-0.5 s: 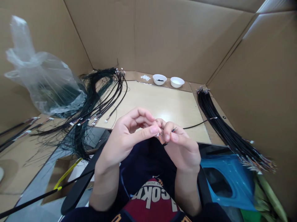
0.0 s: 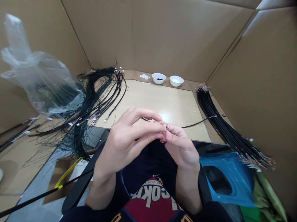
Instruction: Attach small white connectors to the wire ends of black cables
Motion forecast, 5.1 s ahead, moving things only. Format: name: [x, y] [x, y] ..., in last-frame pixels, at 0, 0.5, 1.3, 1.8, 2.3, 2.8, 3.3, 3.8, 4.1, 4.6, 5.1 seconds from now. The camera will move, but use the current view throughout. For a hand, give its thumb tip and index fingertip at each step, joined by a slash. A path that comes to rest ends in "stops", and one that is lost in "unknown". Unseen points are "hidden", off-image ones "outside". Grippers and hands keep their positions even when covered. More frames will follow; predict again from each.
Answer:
black cable with colored wire ends: [164, 136] [166, 128] [171, 129] [167, 140] [167, 141] [167, 141] [168, 139] stops
small white connector: hidden hidden [160, 133] [160, 138] [161, 139] [162, 139] [163, 138] [164, 137] stops
left hand: [158, 132]/[168, 133] [155, 130]/[156, 134] [159, 132]/[160, 137] [162, 135]/[161, 144] [164, 138]/[164, 144] [165, 137]/[165, 144] [165, 136]/[166, 142] [166, 136]/[165, 143] [166, 136]/[163, 143] [165, 135]/[164, 142] [163, 134]/[163, 140]
right hand: [163, 132]/[164, 144] [159, 132]/[161, 134] [164, 130]/[166, 137] [165, 138]/[169, 143] [163, 142]/[168, 147] [164, 141]/[168, 147] [166, 137]/[169, 145] [166, 137]/[169, 145] [167, 137]/[170, 144] stops

